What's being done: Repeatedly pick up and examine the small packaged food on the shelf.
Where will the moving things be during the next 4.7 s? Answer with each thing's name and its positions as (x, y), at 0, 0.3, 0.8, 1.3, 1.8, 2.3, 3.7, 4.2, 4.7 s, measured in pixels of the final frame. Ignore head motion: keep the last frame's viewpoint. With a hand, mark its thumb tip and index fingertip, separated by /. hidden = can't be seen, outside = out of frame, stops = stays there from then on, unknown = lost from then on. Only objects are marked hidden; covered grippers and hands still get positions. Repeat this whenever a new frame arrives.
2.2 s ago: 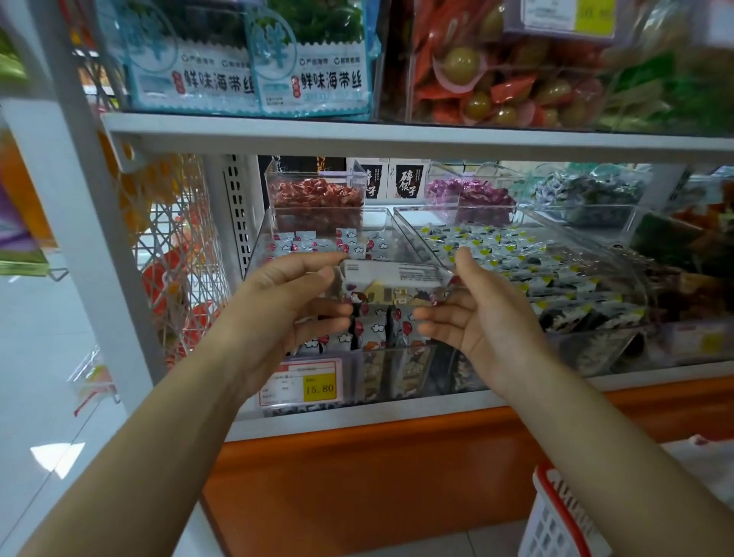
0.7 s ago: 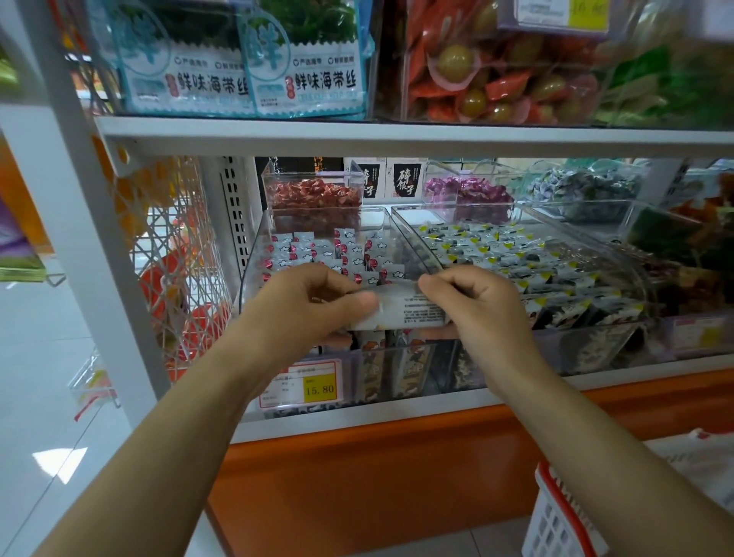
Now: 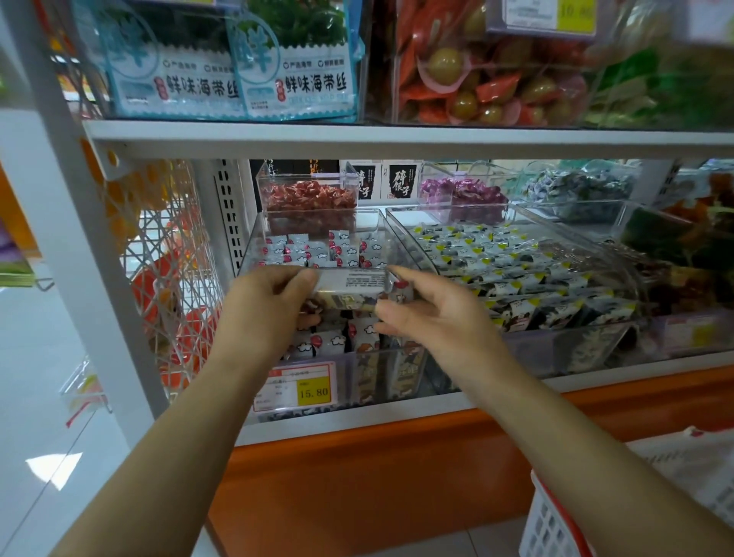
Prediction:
small cartoon-printed snack packet: (350, 288) (363, 269) (334, 208) (319, 219) hidden hidden hidden hidden hidden
small cartoon-printed snack packet: (365, 361) (365, 361) (365, 361) (365, 361) (365, 361) (365, 361) (365, 359) (401, 296) (398, 286)
left hand: (311, 267)/(329, 281) (314, 245)/(324, 276) (351, 276)/(348, 266) (341, 280)/(339, 263) (338, 282)/(334, 253) (340, 322)/(331, 285) (342, 267)/(331, 250) (375, 269)/(370, 239) (355, 288)/(364, 297)
right hand: (373, 305)/(380, 260) (383, 258)/(388, 226) (338, 189)/(346, 178) (310, 223)/(317, 207) (342, 206)/(325, 208) (382, 283)/(365, 276) (351, 315)/(359, 316) (438, 248)/(441, 266) (452, 267)/(443, 271)

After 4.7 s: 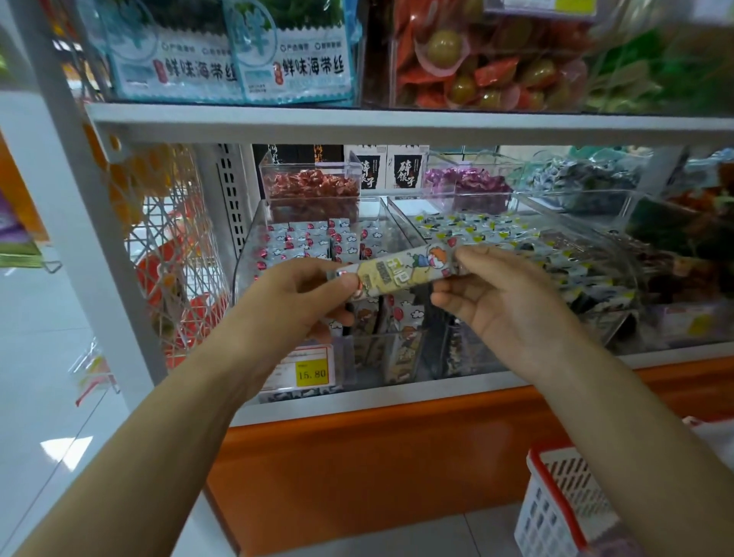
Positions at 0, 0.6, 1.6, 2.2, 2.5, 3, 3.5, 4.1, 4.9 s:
small cartoon-printed snack packet: (396, 271) (371, 266) (389, 287) (389, 311) (377, 320) (383, 315) (377, 274) (351, 347) (361, 345)
left hand: (352, 272)/(361, 281) (316, 260)/(313, 272) (341, 285)/(353, 262) (366, 290)/(345, 311) (347, 294)/(336, 319) (349, 305)/(354, 287) (326, 260)/(341, 267) (352, 348)/(335, 276) (352, 339)/(332, 261)
right hand: (448, 252)/(440, 256) (440, 268)/(437, 265) (425, 271)/(418, 265) (412, 279)/(418, 297) (408, 284)/(407, 296) (412, 295)/(406, 310) (408, 265)/(409, 237) (342, 312)/(338, 308) (354, 292)/(357, 285)

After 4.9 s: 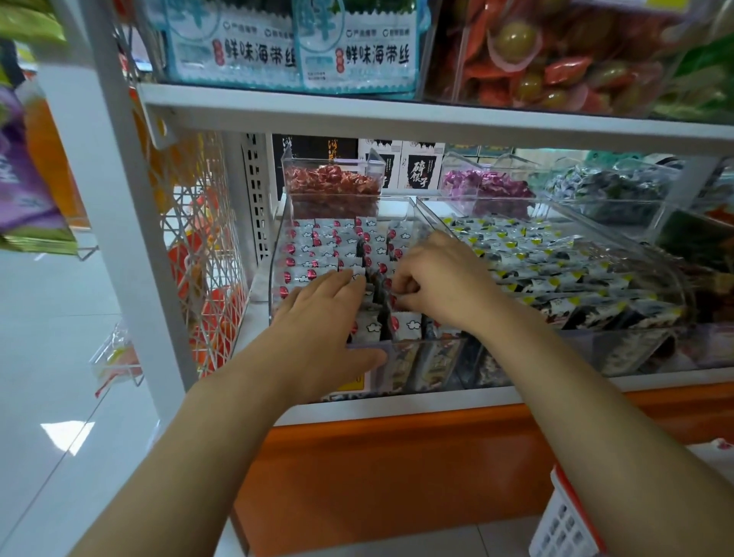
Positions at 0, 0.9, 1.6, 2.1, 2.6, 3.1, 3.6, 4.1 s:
small cartoon-printed snack packet: (397, 301) (437, 260) (407, 274) (411, 273) (423, 286) (438, 306) (437, 307) (418, 264)
left hand: (390, 344)/(369, 261) (374, 287)/(364, 229) (337, 254)/(351, 283) (349, 260)/(355, 278) (378, 273)/(376, 253) (408, 286)/(414, 268) (415, 283)/(418, 295) (374, 239)/(383, 266)
right hand: (388, 294)/(391, 287) (486, 222)/(487, 228) (468, 275)/(460, 278) (469, 272)/(465, 273) (458, 273)/(456, 266) (455, 273)/(448, 290) (454, 274)/(444, 288) (444, 273)/(448, 237)

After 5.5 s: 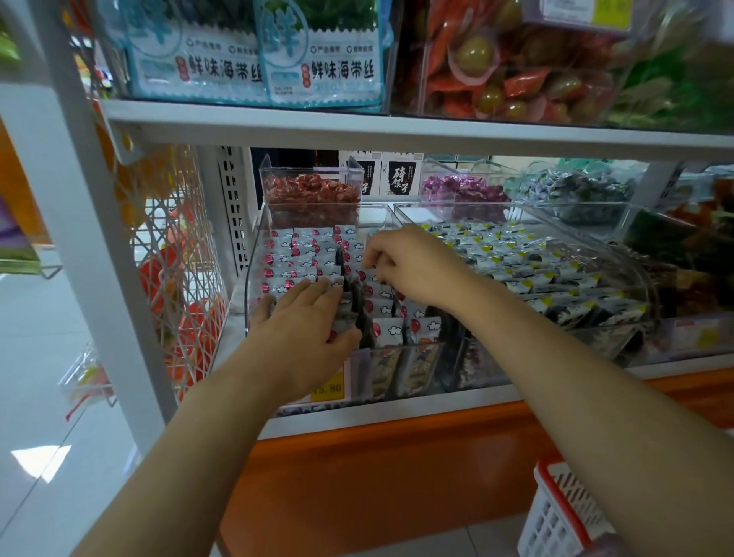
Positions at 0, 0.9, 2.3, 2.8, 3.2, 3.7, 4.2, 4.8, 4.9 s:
small cartoon-printed snack packet: hidden (386, 287) (400, 272) (401, 272) (413, 291) (418, 312) (416, 310) (450, 266) (449, 266)
left hand: (359, 322)/(340, 273) (366, 320)/(346, 270) (341, 270)/(342, 271) (343, 253)/(350, 269) (368, 283)/(363, 259) (386, 287)/(395, 294) (389, 295)/(393, 283) (386, 294)/(395, 269) (386, 301)/(389, 285)
right hand: (385, 258)/(365, 262) (388, 258)/(389, 265) (454, 272)/(454, 276) (460, 267)/(453, 266) (437, 276)/(429, 272) (435, 281)/(428, 296) (438, 275)/(426, 297) (477, 255)/(475, 246) (471, 258)/(471, 247)

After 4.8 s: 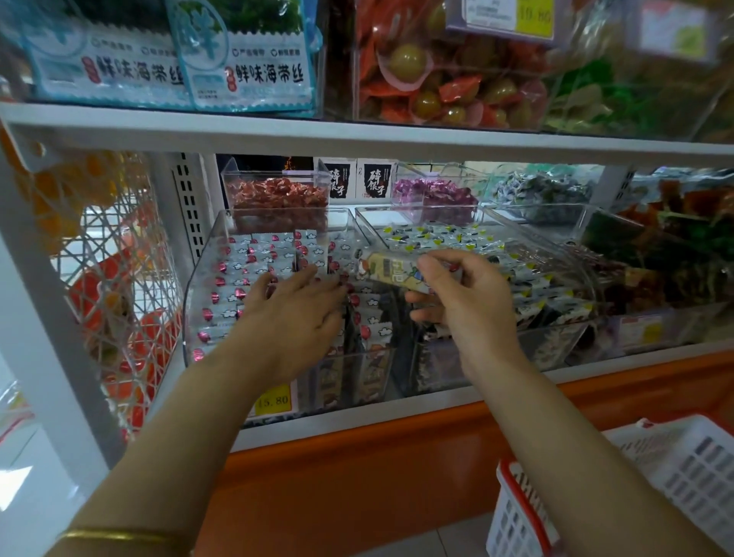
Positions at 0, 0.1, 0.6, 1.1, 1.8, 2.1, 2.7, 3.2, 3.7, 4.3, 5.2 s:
small cartoon-printed snack packet: (399, 271) (399, 271) (348, 282) (319, 303) hidden hidden hidden hidden hidden hidden hidden
small cartoon-printed snack packet: hidden hidden hidden hidden hidden (326, 283) (336, 255) (365, 287) (348, 282) (354, 281) (362, 307)
left hand: (337, 300)/(349, 275) (337, 308)/(344, 290) (324, 336)/(329, 300) (298, 329)/(301, 294) (294, 319)/(295, 286) (290, 314)/(292, 278) (286, 301)/(288, 261) (306, 275)/(327, 279) (292, 266)/(298, 286) (291, 276)/(297, 276) (336, 307)/(338, 278)
right hand: (423, 259)/(424, 250) (418, 262)/(420, 251) (334, 263)/(351, 242) (322, 294)/(314, 292) (342, 258)/(318, 262) (326, 269)/(322, 271) (358, 217)/(358, 221) (416, 269)/(411, 274) (402, 281)/(390, 282) (411, 292)/(408, 273) (387, 278)/(380, 290)

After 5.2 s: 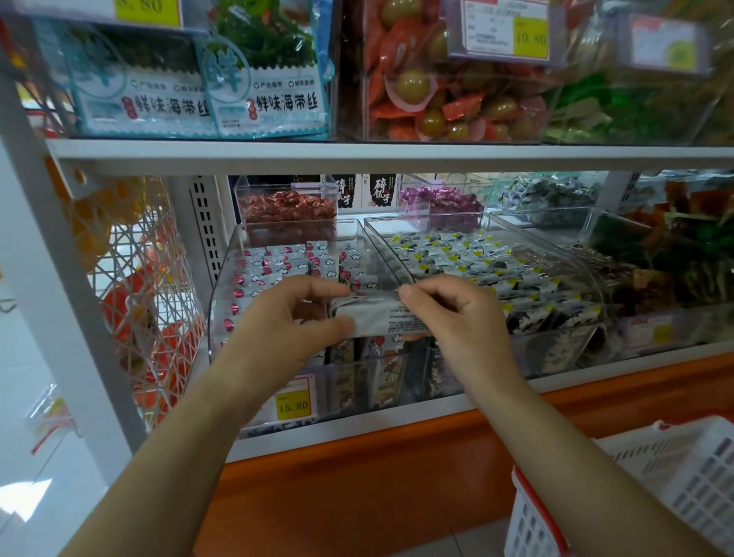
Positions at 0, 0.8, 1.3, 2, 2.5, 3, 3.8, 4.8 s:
small cartoon-printed snack packet: (376, 315) (380, 328) (393, 277) (399, 274) (339, 290) (338, 299) hidden hidden
small cartoon-printed snack packet: hidden hidden hidden hidden hidden hidden (337, 287) (375, 290)
left hand: (352, 315)/(353, 287) (359, 316)/(353, 320) (337, 280)/(323, 250) (346, 323)/(346, 311) (344, 338)/(359, 312) (323, 328)/(317, 327) (316, 321)/(310, 317) (329, 285)/(344, 293)
right hand: (399, 287)/(393, 298) (397, 291)/(398, 325) (409, 277)/(415, 255) (405, 266)/(424, 247) (328, 298)/(338, 290) (353, 279)/(332, 287) (334, 275)/(327, 276) (423, 281)/(419, 287)

